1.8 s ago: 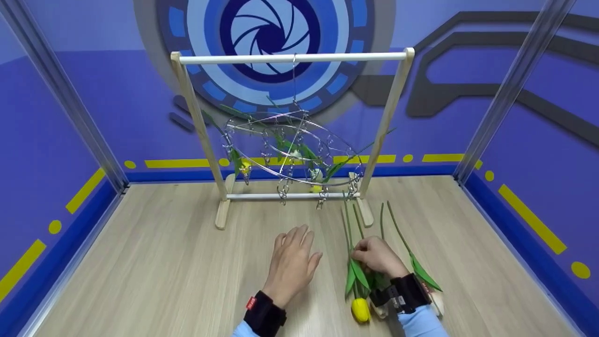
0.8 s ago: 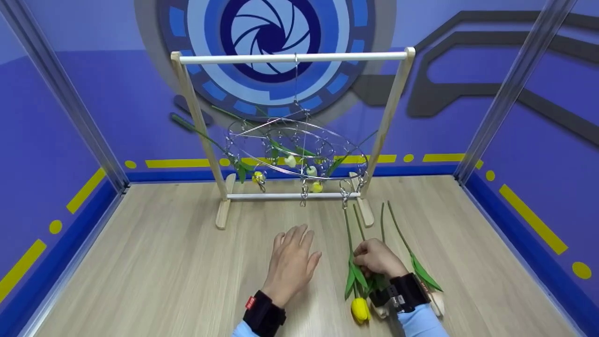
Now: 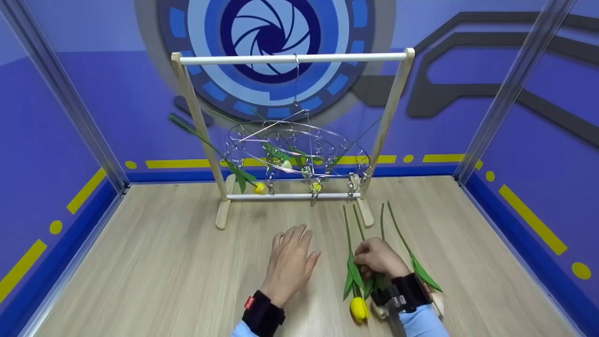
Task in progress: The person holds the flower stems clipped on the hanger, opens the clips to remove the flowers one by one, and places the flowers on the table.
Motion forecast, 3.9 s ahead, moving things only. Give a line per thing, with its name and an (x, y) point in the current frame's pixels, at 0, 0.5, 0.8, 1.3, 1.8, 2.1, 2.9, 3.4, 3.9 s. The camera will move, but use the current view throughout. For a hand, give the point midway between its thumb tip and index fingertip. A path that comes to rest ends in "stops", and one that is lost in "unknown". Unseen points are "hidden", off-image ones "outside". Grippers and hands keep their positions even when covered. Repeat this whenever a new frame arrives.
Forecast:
pale yellow tulip: (227, 162) (227, 162) (227, 162) (227, 162) (227, 162) (227, 162) (240, 160) (257, 161) hidden
left hand: (318, 244) (312, 239) (305, 233) (274, 217) (239, 180) (237, 165) (250, 166) (270, 179) (290, 189)
right hand: (357, 261) (363, 252) (360, 248) (348, 242) (331, 222) (321, 209) (316, 202) (318, 203) (321, 177)

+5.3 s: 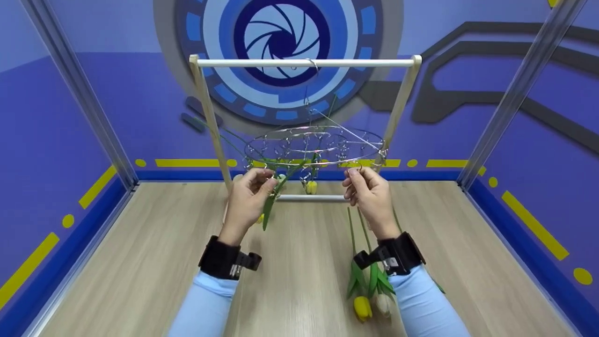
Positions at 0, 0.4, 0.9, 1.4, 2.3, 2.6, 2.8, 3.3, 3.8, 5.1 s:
pale yellow tulip: (279, 187) (286, 196) (300, 203) (304, 206) (309, 207) (309, 208) (310, 209) (312, 210) stops
left hand: (279, 180) (286, 187) (298, 192) (300, 194) (301, 203) (301, 204) (302, 205) (304, 207) stops
right hand: (350, 177) (335, 192) (303, 220) (303, 222) (310, 227) (312, 226) (314, 226) (318, 227) stops

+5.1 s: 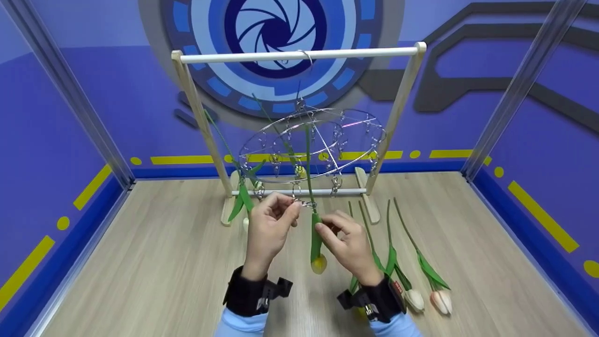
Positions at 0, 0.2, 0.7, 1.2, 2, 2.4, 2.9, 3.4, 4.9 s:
pale yellow tulip: (314, 210) (314, 210) (314, 210) (315, 211) (314, 212) (315, 213) (317, 214) (322, 214) (345, 210)
left hand: (302, 208) (302, 208) (301, 207) (301, 208) (300, 208) (299, 208) (298, 208) (297, 208) (284, 190)
right hand: (320, 227) (320, 227) (320, 227) (321, 228) (322, 230) (322, 230) (325, 230) (330, 228) (349, 224)

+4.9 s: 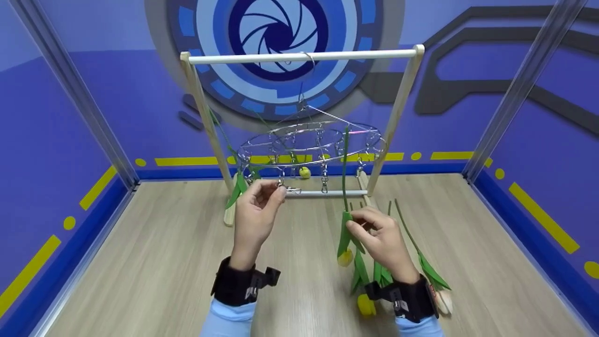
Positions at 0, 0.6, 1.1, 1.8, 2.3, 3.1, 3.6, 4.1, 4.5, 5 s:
pale yellow tulip: (346, 211) (362, 208) (371, 204) (373, 207) (364, 217) (348, 239) (342, 245) (340, 250) (337, 254) (336, 255)
left hand: (287, 191) (283, 189) (282, 197) (281, 208) (284, 217) (291, 227) (297, 232) stops
right hand: (350, 224) (362, 221) (370, 218) (372, 220) (365, 231) (352, 246) (348, 251) (345, 257) (343, 261) (342, 261)

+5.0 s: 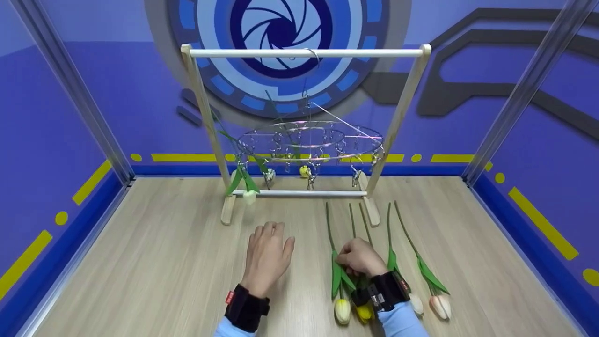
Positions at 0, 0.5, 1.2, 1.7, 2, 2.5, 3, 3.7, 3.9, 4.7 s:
pale yellow tulip: (335, 257) (335, 257) (331, 269) stops
white tulip: (241, 167) (241, 167) (241, 167) (241, 167) (241, 167) (241, 167) (244, 173) (261, 206) (264, 206) (276, 204)
left hand: (292, 234) (290, 233) (284, 230) (275, 225) (268, 217) (244, 185) (245, 161) (275, 180) (289, 187) (305, 227)
right hand: (340, 263) (340, 263) (346, 257) (353, 247) (351, 244) (342, 227) (339, 213) (333, 202) (331, 195) (353, 176)

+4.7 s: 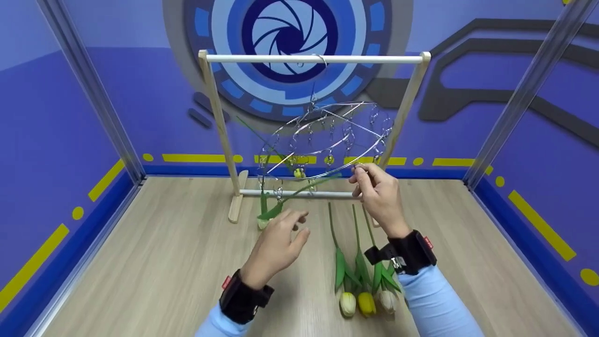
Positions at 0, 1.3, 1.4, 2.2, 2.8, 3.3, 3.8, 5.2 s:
white tulip: (283, 200) (299, 210) (300, 210) (307, 212) (307, 215) (307, 214) stops
left hand: (311, 223) (301, 202) (302, 204) (304, 209) (301, 206) (301, 208) (302, 209) (303, 214)
right hand: (356, 174) (341, 196) (332, 205) (307, 232) (307, 235) stops

